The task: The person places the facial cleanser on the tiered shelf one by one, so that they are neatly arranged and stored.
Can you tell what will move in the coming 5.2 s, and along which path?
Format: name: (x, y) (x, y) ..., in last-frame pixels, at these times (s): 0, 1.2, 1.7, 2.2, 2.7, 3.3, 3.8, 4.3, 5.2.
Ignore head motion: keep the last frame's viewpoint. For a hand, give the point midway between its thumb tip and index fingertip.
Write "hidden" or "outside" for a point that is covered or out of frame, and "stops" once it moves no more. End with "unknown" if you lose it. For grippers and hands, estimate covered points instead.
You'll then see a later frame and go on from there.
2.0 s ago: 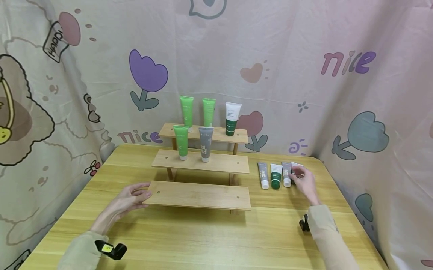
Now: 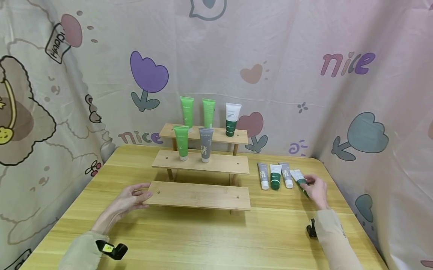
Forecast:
white and dark green cleanser tube: (300, 181) (302, 180) (301, 175) (297, 166) (289, 159) (278, 153) (268, 149) (260, 148) (248, 146)
right hand: (301, 182) (305, 184) (305, 180) (300, 173) (291, 166) (279, 158) (268, 155) (259, 154) (244, 151)

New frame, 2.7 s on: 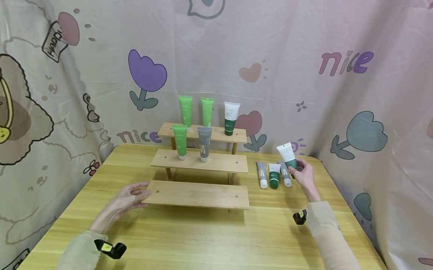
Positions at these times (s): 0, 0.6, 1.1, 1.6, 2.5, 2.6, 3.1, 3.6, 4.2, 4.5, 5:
white and dark green cleanser tube: (288, 157) (277, 152) (266, 149) (259, 148) (246, 146) (245, 146) (241, 145) (237, 146) (232, 146) stops
right hand: (290, 164) (278, 157) (267, 154) (258, 153) (243, 150) (242, 150) (237, 150) (232, 150) (228, 150) stops

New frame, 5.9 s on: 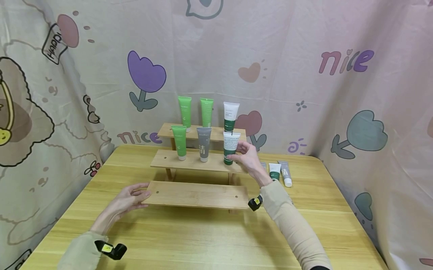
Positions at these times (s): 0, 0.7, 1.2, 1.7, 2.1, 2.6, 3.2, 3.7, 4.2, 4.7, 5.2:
gray cleanser tube with white cap: (286, 173) (286, 173) (286, 173) (286, 173) (286, 173) (285, 173) (285, 173) (288, 176) (291, 181) stops
right hand: (225, 151) (226, 152) (247, 156) (279, 166) (285, 173) (285, 175) (285, 174) (289, 178) (293, 183) (296, 187) (295, 187)

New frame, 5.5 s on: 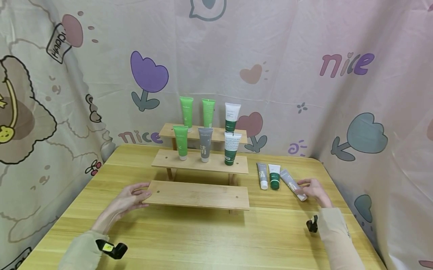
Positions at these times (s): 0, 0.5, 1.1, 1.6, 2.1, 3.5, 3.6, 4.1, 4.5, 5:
gray cleanser tube with white cap: (293, 184) (294, 182) (291, 175) (287, 167) (284, 161) (263, 157) (261, 156) (249, 159) (236, 161) (221, 163)
right hand: (296, 189) (297, 187) (294, 183) (288, 177) (283, 171) (260, 167) (257, 167) (244, 169) (231, 172) (216, 174)

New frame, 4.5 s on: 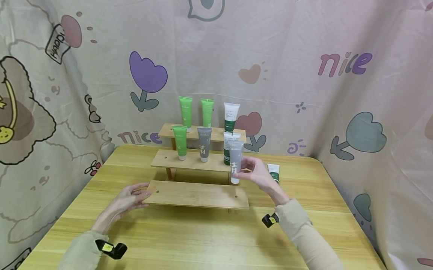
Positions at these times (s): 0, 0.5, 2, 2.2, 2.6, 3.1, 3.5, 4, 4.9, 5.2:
gray cleanser tube with white cap: (235, 160) (220, 163) (185, 172) (181, 173) (175, 174) (172, 176) stops
right hand: (230, 171) (215, 174) (180, 181) (176, 182) (171, 184) (167, 185) (166, 185) (165, 186) (166, 184) (170, 182)

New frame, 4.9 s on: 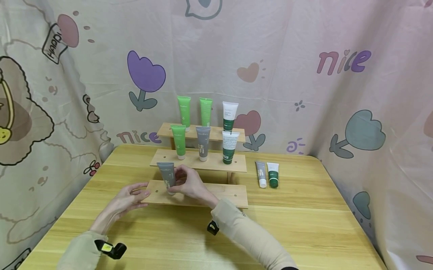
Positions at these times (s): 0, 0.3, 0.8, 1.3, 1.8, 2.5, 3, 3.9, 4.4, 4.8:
right hand: (164, 184) (169, 182) (190, 175) (216, 169) (248, 166) (272, 173) (272, 176) (274, 178) (281, 183) (281, 181)

